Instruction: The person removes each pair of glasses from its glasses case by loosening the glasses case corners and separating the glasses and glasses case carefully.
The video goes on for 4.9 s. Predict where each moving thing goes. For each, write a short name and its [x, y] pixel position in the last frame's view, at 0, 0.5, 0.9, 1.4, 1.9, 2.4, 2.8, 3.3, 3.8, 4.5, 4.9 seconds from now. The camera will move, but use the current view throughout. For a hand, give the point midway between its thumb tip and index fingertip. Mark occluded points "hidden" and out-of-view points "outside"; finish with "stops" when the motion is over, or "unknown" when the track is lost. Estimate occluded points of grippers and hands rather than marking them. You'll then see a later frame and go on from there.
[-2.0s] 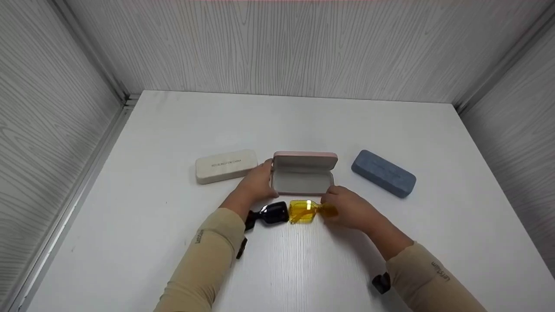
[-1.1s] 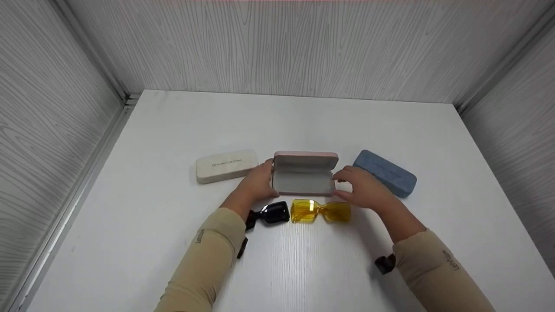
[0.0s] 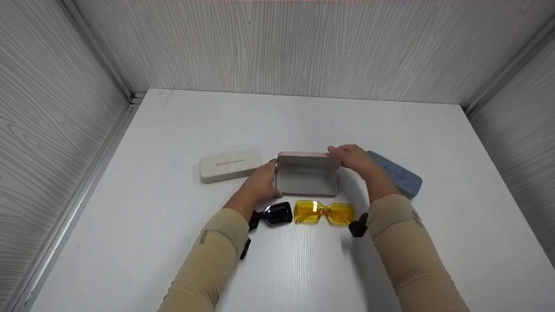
right hand: [325, 147] [320, 155] [319, 159] [316, 164] [318, 168] [316, 172] [315, 177] [315, 180] [319, 180] [326, 177] [326, 160]

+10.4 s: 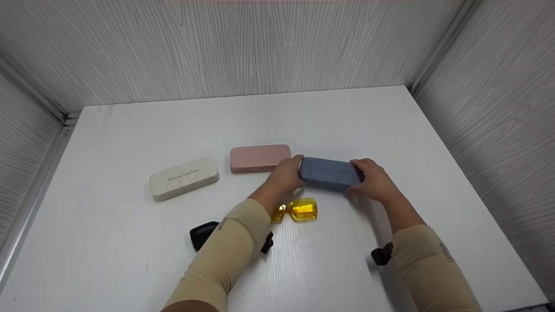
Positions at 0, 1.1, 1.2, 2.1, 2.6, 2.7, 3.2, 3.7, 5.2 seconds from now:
right hand: [345, 171] [335, 173] [335, 174] [335, 178] [337, 174] [337, 173] [337, 167] [338, 162] [323, 178]

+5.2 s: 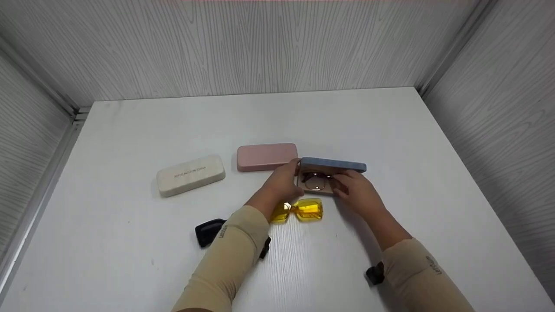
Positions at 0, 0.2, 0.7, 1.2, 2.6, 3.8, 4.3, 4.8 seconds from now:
dark-framed clear eyeglasses: [328, 182] [328, 182] [328, 182] [328, 182] [329, 181] [338, 180] [343, 196] [349, 205]
right hand: [329, 178] [329, 177] [327, 177] [327, 177] [329, 176] [339, 176] [344, 191] [350, 200]

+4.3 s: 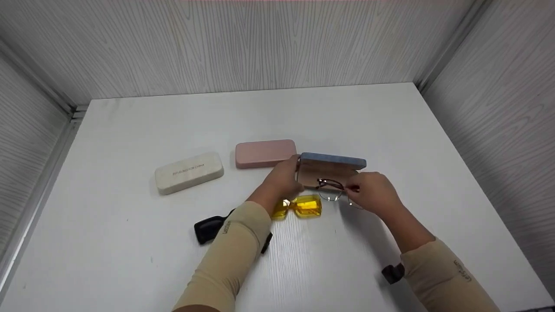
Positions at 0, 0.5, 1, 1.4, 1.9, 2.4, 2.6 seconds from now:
dark-framed clear eyeglasses: [342, 192] [348, 201] [349, 204] stops
right hand: [343, 187] [349, 196] [349, 198] [349, 180] [340, 148] [336, 151] [334, 153]

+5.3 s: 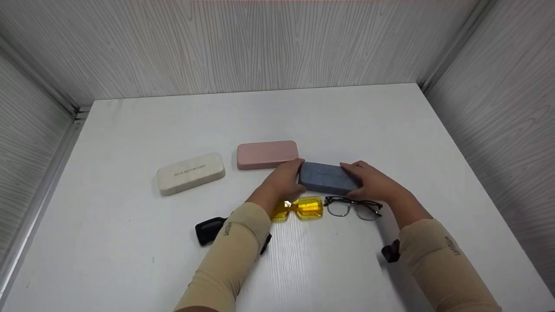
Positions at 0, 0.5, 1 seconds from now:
blue glasses case: [330, 179] [331, 177] [340, 164]
right hand: [339, 175] [348, 178] [356, 165]

